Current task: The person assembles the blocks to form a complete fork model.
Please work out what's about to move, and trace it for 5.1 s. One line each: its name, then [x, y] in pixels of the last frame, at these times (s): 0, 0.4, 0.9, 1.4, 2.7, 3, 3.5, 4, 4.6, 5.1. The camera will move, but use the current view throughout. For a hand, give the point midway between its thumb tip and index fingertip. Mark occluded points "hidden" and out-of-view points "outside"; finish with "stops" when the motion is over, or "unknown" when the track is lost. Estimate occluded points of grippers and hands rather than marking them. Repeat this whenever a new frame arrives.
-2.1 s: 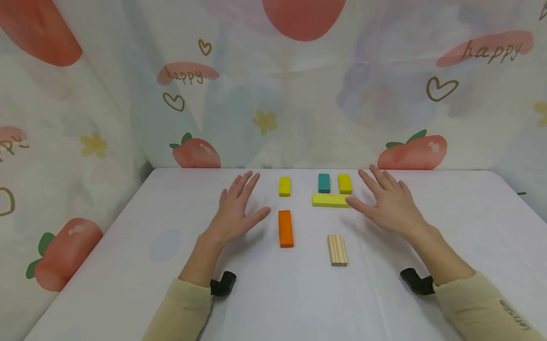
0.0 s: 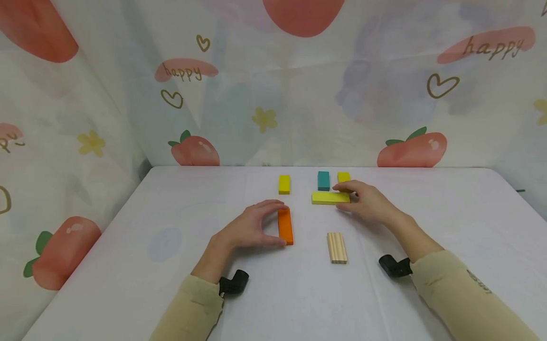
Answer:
orange rectangular block: [285, 226] [286, 226] [288, 226] [290, 225] [306, 226] [310, 227] [314, 228] stops
long yellow block: [330, 198] [330, 198] [330, 198] [328, 197] [318, 195] [317, 196] [315, 197] stops
right hand: [345, 197] [347, 198] [348, 198] [345, 198] [336, 195] stops

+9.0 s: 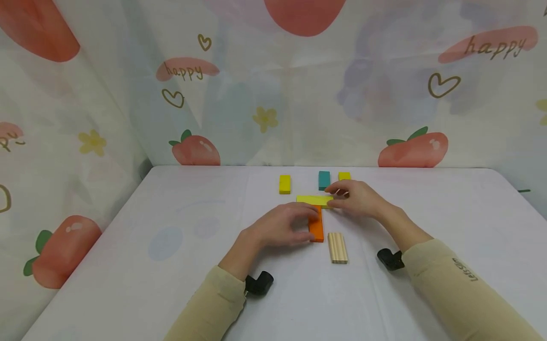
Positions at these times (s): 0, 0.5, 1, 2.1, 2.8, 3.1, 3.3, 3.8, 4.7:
left hand: [325, 227] [323, 218] [322, 212] [328, 209] stops
right hand: [336, 198] [339, 195] [343, 197] [343, 219] [343, 239] [343, 246] [342, 249] [343, 250] [336, 246]

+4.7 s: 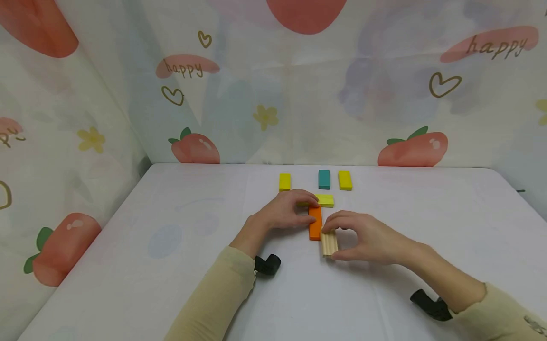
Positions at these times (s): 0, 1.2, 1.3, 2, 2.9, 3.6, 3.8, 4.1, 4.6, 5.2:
striped natural wood block: [329, 242] [320, 255] [320, 256] [319, 257] [319, 258] [319, 254] stops
right hand: [335, 245] [325, 258] [326, 259] [327, 259] [329, 262] [329, 258] stops

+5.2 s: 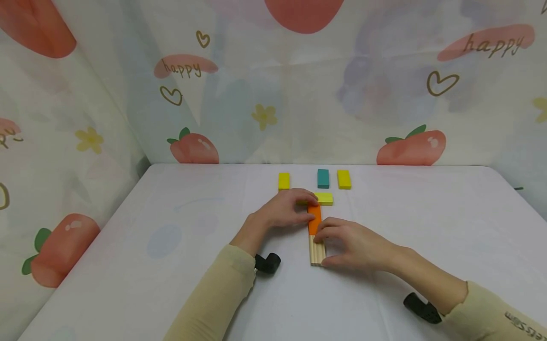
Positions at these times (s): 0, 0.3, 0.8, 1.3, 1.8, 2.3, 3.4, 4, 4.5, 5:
right hand: [327, 253] [328, 253] [333, 231] [335, 216] [340, 200] [345, 183] [347, 176] [350, 178] stops

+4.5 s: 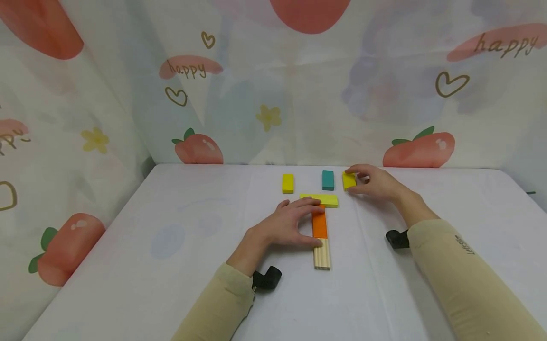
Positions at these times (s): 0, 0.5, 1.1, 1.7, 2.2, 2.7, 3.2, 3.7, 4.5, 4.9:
short yellow block: [350, 181] [349, 181] [349, 182] [348, 183] [345, 184] [341, 186] stops
right hand: [355, 181] [356, 182] [357, 183] [355, 183] [351, 185] [347, 187] [346, 188] [345, 188] [345, 188] [348, 183]

